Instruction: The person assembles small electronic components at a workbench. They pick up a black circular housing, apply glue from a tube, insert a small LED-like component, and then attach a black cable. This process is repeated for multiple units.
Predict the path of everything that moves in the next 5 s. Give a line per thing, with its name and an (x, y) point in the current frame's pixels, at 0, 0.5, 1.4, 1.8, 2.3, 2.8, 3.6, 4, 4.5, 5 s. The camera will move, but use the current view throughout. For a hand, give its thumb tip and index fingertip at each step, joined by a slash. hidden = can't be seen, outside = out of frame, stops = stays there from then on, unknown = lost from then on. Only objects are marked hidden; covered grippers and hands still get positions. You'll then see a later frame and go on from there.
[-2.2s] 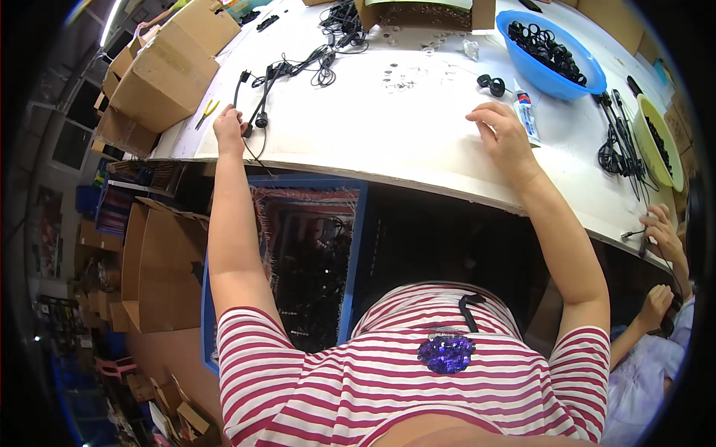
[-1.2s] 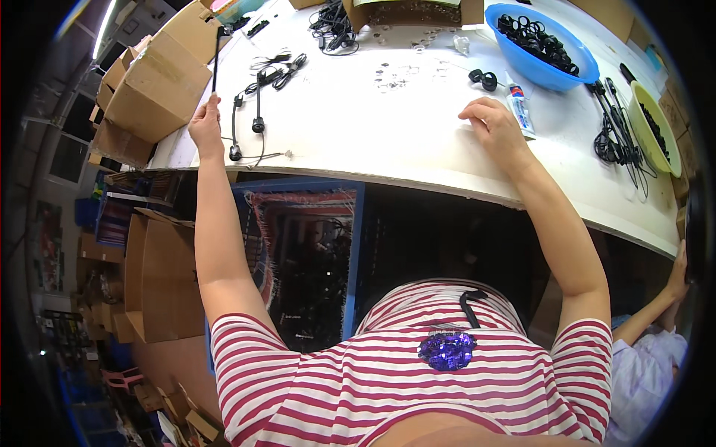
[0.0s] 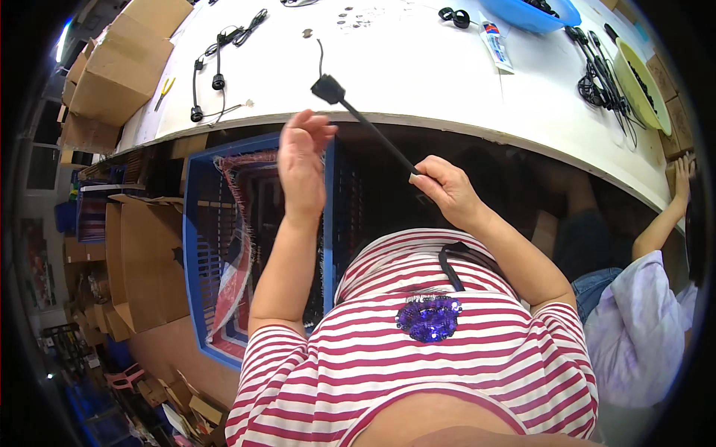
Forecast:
black gooseneck lamp with cable: (375, 132) (415, 176) (449, 203) (453, 208) (441, 210) (463, 204) (430, 178) (424, 177) (428, 188) (389, 157)
left hand: (294, 130)/(307, 112) (430, 190)/(431, 167) (401, 169)/(401, 170) (405, 176)/(406, 177) (408, 167)/(412, 171) (412, 164)/(417, 173) (415, 165)/(416, 173) (414, 173)/(415, 182) (432, 198)/(427, 163) (408, 157)/(406, 152)
right hand: (416, 181)/(420, 180) (433, 143)/(423, 134) (420, 164)/(421, 170) (423, 170)/(424, 180) (432, 170)/(424, 170) (436, 176)/(431, 172) (437, 185)/(433, 173) (433, 185)/(428, 174) (438, 155)/(434, 157) (469, 98)/(464, 87)

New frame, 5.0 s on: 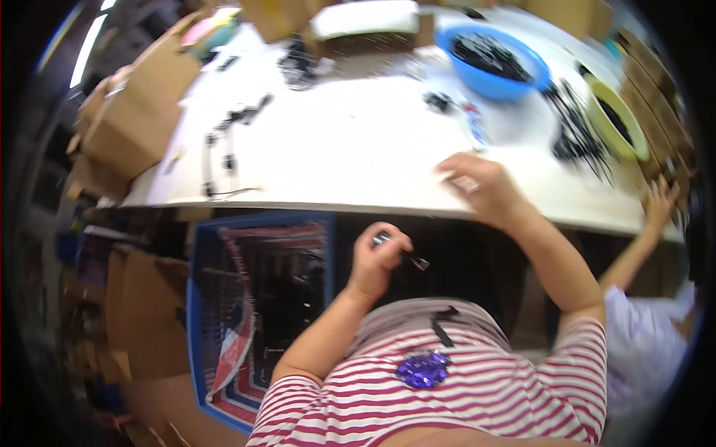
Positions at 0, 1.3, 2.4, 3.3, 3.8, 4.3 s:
black gooseneck lamp with cable: (386, 241) (407, 240) (405, 260) (406, 248) (404, 255) (406, 258)
white glue tube: (474, 126) (451, 212) (452, 235) (449, 271) (445, 275) (447, 280)
left hand: (403, 240)/(401, 235) (438, 245)/(436, 237) (433, 268)/(429, 262) (435, 253)/(433, 238) (433, 264)/(431, 250) (433, 267)/(432, 256)
right hand: (454, 184)/(450, 175) (448, 231)/(452, 221) (439, 241)/(436, 243) (441, 246)/(446, 254) (433, 256)/(446, 257) (435, 259)/(445, 264)

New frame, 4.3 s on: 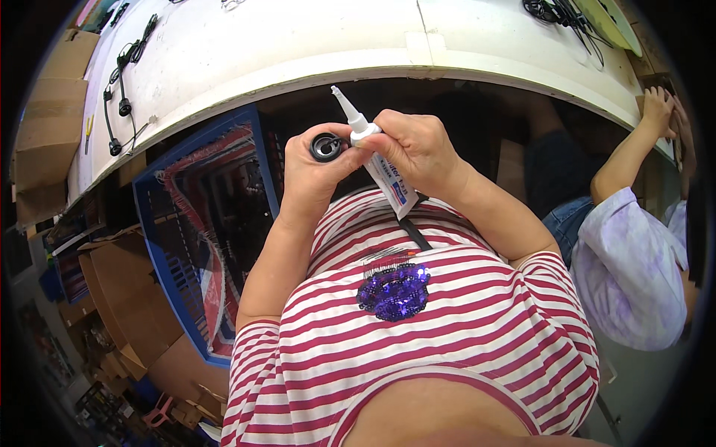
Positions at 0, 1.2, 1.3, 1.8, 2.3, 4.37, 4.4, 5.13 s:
black gooseneck lamp with cable: (327, 146) (323, 144) (324, 145) (328, 144) (328, 142) (334, 134) (328, 131) (333, 70)
white glue tube: (383, 169) (429, 169) (427, 170) (417, 168) (409, 173) outside stops
left hand: (366, 151)/(362, 136) (365, 145)/(355, 139) (362, 145)/(355, 139) (362, 150)/(355, 139) (363, 147)/(358, 134) (360, 150)/(358, 117) (350, 147)/(351, 114) (353, 70)/(345, 25)
right hand: (365, 140)/(383, 143) (391, 121)/(421, 169) (386, 124)/(416, 171) (374, 126)/(393, 170) (361, 137)/(364, 163) outside outside (369, 149)/(368, 147)

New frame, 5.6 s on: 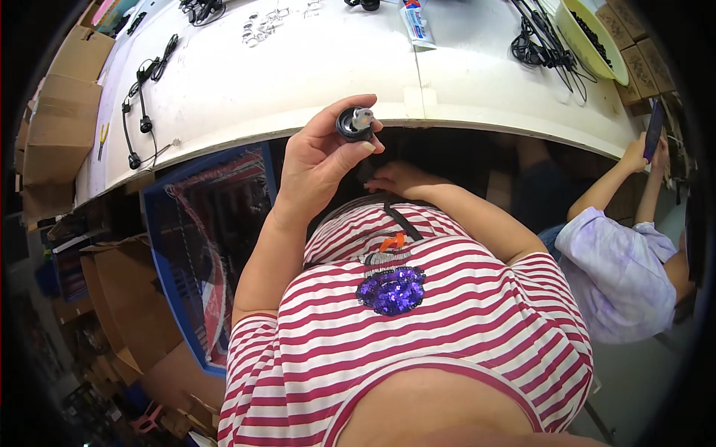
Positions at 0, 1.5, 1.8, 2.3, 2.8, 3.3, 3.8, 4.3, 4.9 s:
black gooseneck lamp with cable: (355, 125) (231, 175) (264, 135) (282, 114) (308, 105) (316, 108) (292, 115) (312, 110) (335, 122)
small clear lens: hidden hidden (321, 70) (323, 63) (307, 94) (316, 102) (291, 109) (311, 103) hidden
black ring cap: hidden hidden hidden hidden hidden hidden (353, 4) (351, 53) (327, 114)
left hand: (372, 147)/(369, 98) (236, 193)/(250, 140) (270, 149)/(283, 115) (279, 122)/(303, 106) (317, 118)/(325, 106) (325, 122)/(332, 106) (301, 124)/(312, 109) (317, 124)/(326, 106) (338, 142)/(344, 131)
right hand: (369, 186)/(374, 191) (297, 20)/(298, 21) (319, 65)/(327, 64) (327, 72)/(332, 66) (319, 95)/(309, 82) (338, 49)/(330, 31) (352, 14)/(355, 1) (350, 63)/(345, 43) (345, 126)/(318, 99)

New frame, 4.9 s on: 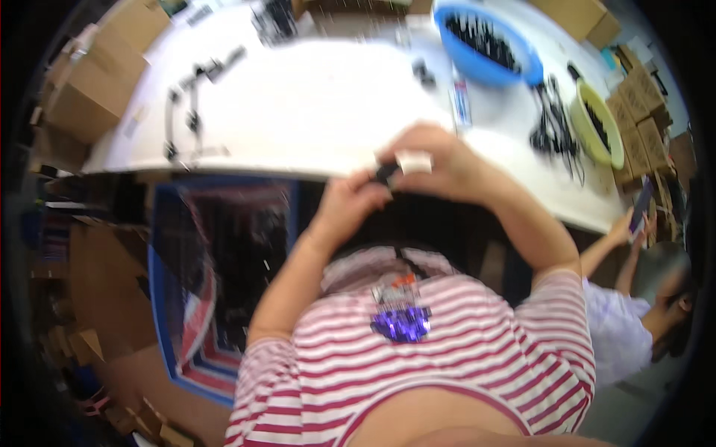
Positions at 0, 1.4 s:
black ring cap: (388, 170) (408, 171)
left hand: (380, 194)/(385, 186) (396, 195)/(401, 183)
right hand: (399, 183)/(384, 156) (408, 199)/(411, 170)

